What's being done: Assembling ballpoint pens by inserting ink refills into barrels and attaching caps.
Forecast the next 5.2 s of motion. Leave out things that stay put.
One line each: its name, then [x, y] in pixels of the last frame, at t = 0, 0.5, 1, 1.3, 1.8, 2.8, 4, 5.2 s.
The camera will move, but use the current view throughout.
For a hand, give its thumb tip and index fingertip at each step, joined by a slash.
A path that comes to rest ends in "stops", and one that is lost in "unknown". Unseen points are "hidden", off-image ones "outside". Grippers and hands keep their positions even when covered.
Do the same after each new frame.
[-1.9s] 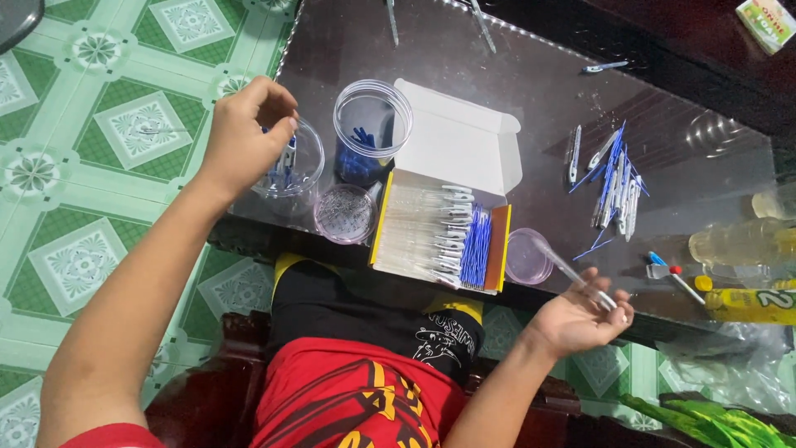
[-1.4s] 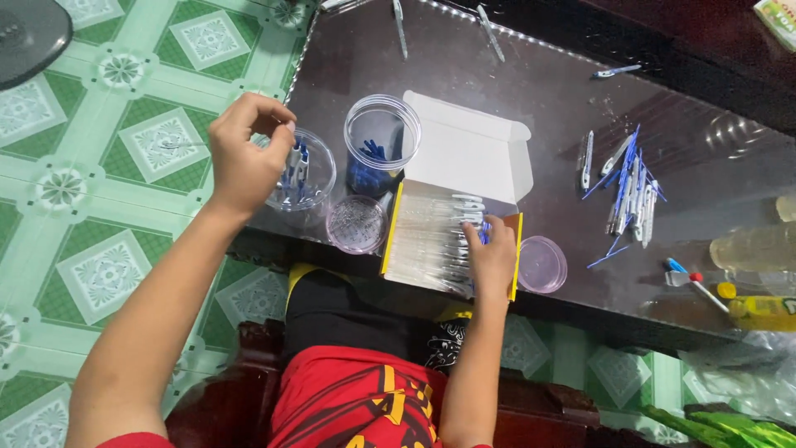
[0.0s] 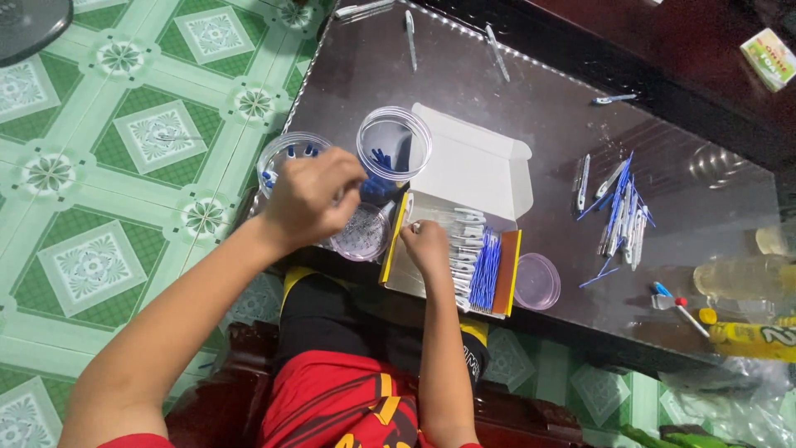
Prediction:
clear pen barrels with white clips: [409, 217] [422, 216] [470, 238] [481, 284] [467, 275] [436, 254] [518, 255] [470, 239]
left hand: [355, 181]/[363, 185] [370, 192]/[379, 193] [423, 271]/[426, 264] [417, 267]/[408, 282] [416, 276]/[408, 240] [427, 281]/[404, 288] [377, 213]/[378, 211] [366, 224]/[368, 225]
right hand: [404, 231]/[408, 240] [411, 234]/[412, 242] [475, 241]/[473, 241] [497, 240]/[478, 243] [487, 240]/[466, 236] [455, 264]/[453, 218] [521, 263]/[491, 248] [452, 252]/[445, 253]

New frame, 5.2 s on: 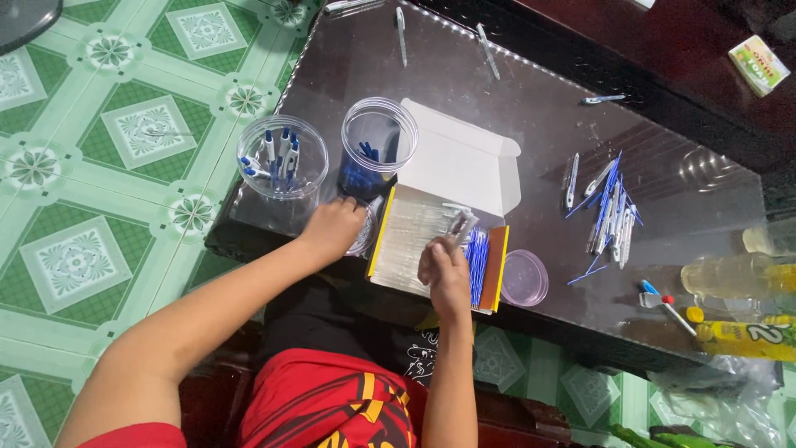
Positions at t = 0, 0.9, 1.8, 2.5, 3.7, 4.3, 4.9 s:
clear pen barrels with white clips: [458, 233] [453, 232] [428, 232] [397, 235] [400, 248] [387, 261] [398, 275]
left hand: [354, 218]/[356, 219] [344, 222]/[345, 220] [343, 221]/[347, 207] [352, 218]/[357, 216] [387, 222]/[393, 226] [376, 238]/[373, 243] [417, 251]/[413, 260]
right hand: [439, 246]/[433, 246] [433, 244]/[428, 246] [414, 245]/[407, 249] [393, 248]/[383, 243] [400, 265]/[391, 267] [393, 278]/[383, 279] [389, 288]/[380, 285]

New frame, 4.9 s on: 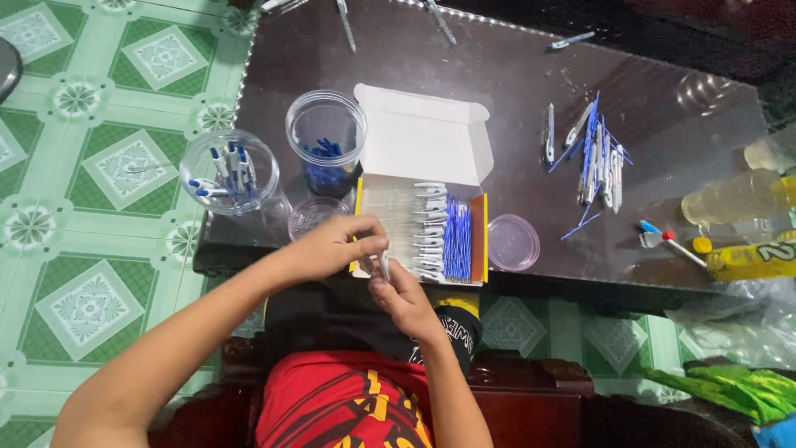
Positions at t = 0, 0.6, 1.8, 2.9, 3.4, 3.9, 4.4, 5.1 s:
clear pen barrels with white clips: [379, 266] [578, 328] [475, 300] [403, 331] [470, 263] [476, 214] [467, 195] [467, 193]
pair of blue ink refills: hidden hidden [479, 240] [362, 299] [333, 251] [349, 213] [356, 217] [355, 217]
left hand: [387, 239]/[388, 249] [459, 243]/[464, 243] [460, 231]/[453, 234] [330, 284]/[307, 290] [301, 251]/[302, 250] [318, 234]/[321, 232] [327, 235]/[330, 233] [325, 231]/[331, 231]
right hand: [373, 281]/[363, 279] [552, 332]/[535, 327] [464, 313]/[450, 314] [409, 345]/[396, 343] [462, 278]/[453, 288] [466, 223]/[474, 229] [455, 208]/[462, 212] [457, 207]/[470, 213]

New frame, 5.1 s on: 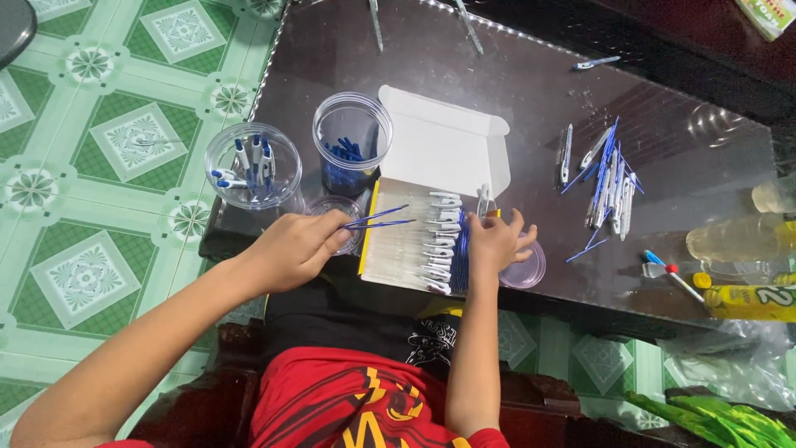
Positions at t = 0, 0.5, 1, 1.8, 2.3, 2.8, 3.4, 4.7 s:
pair of blue ink refills: [376, 220] [377, 223] [377, 224] [368, 231] [328, 291] [310, 266] [293, 238] [317, 269]
pair of dark blue pen caps: hidden hidden hidden hidden hidden hidden [362, 118] [391, 289]
left hand: [345, 232]/[349, 231] [346, 233]/[347, 234] [346, 235]/[347, 235] [339, 243]/[341, 244] [299, 310]/[299, 311] [283, 284]/[293, 292] [269, 261]/[281, 279] [288, 288]/[303, 298]
right hand: [470, 217]/[482, 224] [476, 235]/[488, 233] [465, 245]/[471, 245] [468, 215]/[489, 218] [361, 162]/[358, 149] [361, 153]/[351, 149] [386, 120]/[371, 105] [402, 307]/[397, 291]

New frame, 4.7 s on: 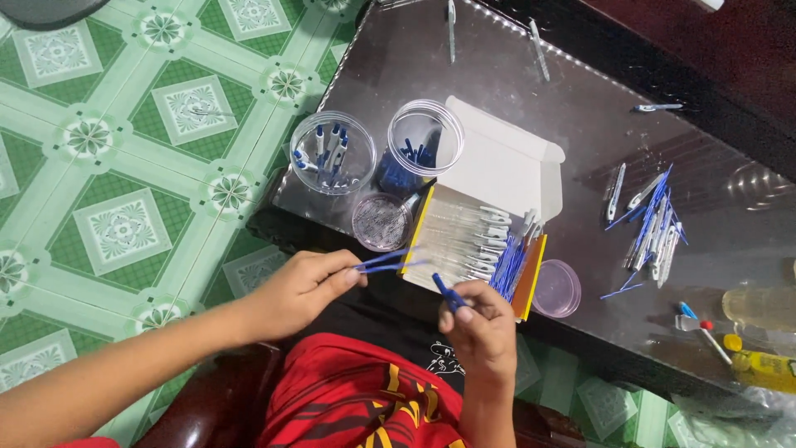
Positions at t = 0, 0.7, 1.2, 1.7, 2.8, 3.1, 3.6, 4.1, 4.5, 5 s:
pair of blue ink refills: [384, 261] [397, 280] [406, 302] [409, 307] [492, 271] [549, 277] [598, 306] [531, 299] [500, 285] [499, 297]
pair of dark blue pen caps: [448, 294] [421, 291] [473, 299] [478, 309] [502, 396] [538, 406] [577, 430] [606, 373] [570, 340] [582, 323]
left hand: [358, 274]/[365, 286] [375, 300]/[373, 315] [376, 315]/[372, 327] [376, 318]/[373, 330] [504, 298]/[504, 302] [555, 317]/[548, 318] [610, 335]/[601, 342] [559, 314]/[567, 306] [538, 306]/[534, 305] [532, 308]/[530, 304]
right hand: [458, 312]/[452, 296] [414, 298]/[407, 295] [461, 301]/[456, 289] [463, 313]/[458, 304] [485, 357]/[504, 365] [533, 374]/[544, 380] [565, 402]/[581, 414] [587, 354]/[592, 350] [549, 326]/[552, 324] [594, 345]/[610, 304]

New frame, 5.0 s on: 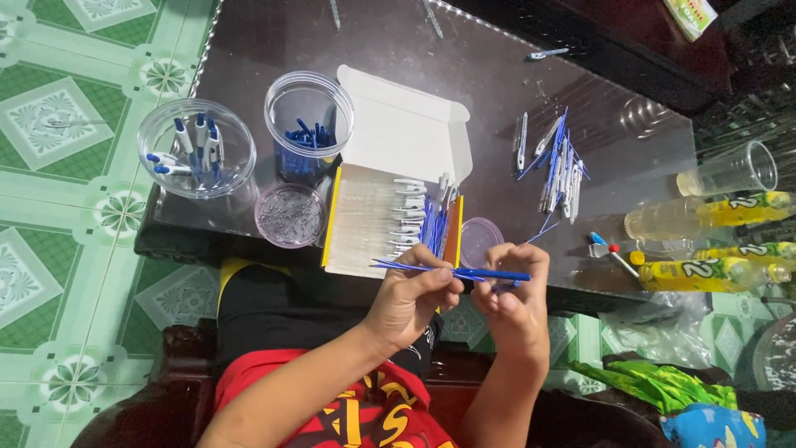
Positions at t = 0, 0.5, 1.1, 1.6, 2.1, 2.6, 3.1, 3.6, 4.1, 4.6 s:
clear pen barrels with white clips: [448, 192] [448, 192] [448, 192] [448, 192] [448, 192] [448, 192] hidden hidden hidden [472, 185]
pair of blue ink refills: [417, 268] [377, 270] [356, 268] [381, 285] [433, 295] [478, 299] [519, 303] [520, 303] [516, 299] [515, 295]
pair of dark blue pen caps: [494, 276] [472, 276] [451, 269] [467, 272] [488, 326] [477, 305] [517, 312] [517, 317] [515, 312] [522, 311]
left hand: [449, 271]/[447, 268] [417, 275]/[410, 271] [396, 271]/[388, 269] [424, 283]/[417, 279] [469, 310]/[461, 311] [501, 315]/[481, 262] [478, 188]/[471, 161] [452, 200]/[443, 181] [456, 201]/[451, 188] [476, 189]/[475, 172]
right hand: [506, 295]/[517, 252] [497, 277]/[473, 253] [455, 274]/[449, 263] [444, 276]/[442, 267] [476, 315]/[475, 310] [485, 308]/[484, 304] [525, 317]/[518, 312] [524, 323]/[521, 321] [522, 319]/[517, 316] [529, 317]/[527, 313]

